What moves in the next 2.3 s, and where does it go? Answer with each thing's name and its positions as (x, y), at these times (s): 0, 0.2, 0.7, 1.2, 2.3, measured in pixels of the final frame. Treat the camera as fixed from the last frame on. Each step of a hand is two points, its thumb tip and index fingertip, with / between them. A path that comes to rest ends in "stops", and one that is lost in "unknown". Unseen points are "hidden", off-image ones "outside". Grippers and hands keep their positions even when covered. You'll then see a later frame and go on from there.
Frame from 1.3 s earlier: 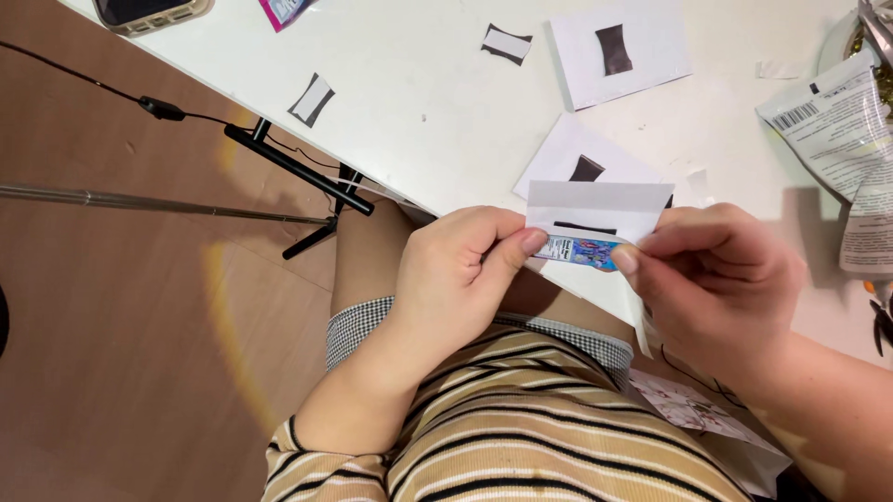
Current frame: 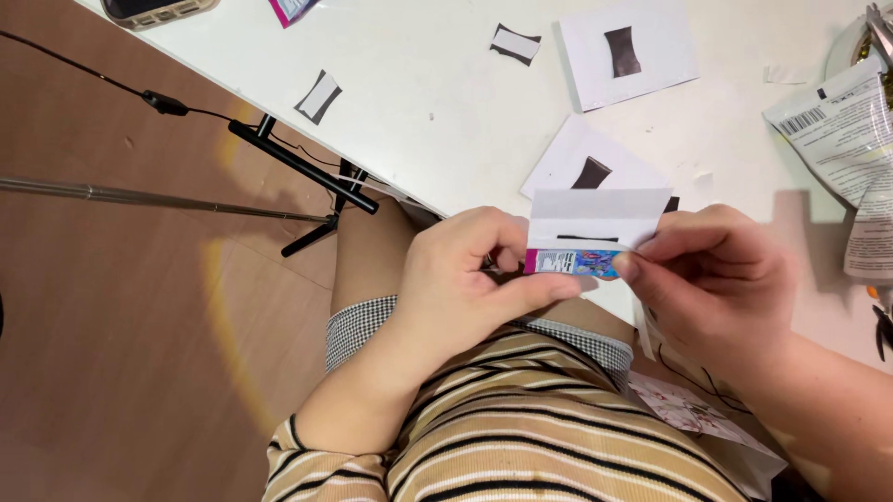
folded white paper with blue and pink sachet: (593, 237) (589, 240) (625, 213) (609, 219) (661, 179)
left hand: (567, 277)/(522, 265) (558, 250)/(523, 267) (466, 213)/(487, 231) (535, 234)/(536, 242) (543, 373)/(542, 320)
right hand: (625, 266)/(652, 258) (621, 273)/(647, 263) (655, 249)/(680, 244) (640, 252)/(668, 246) (687, 215)/(717, 211)

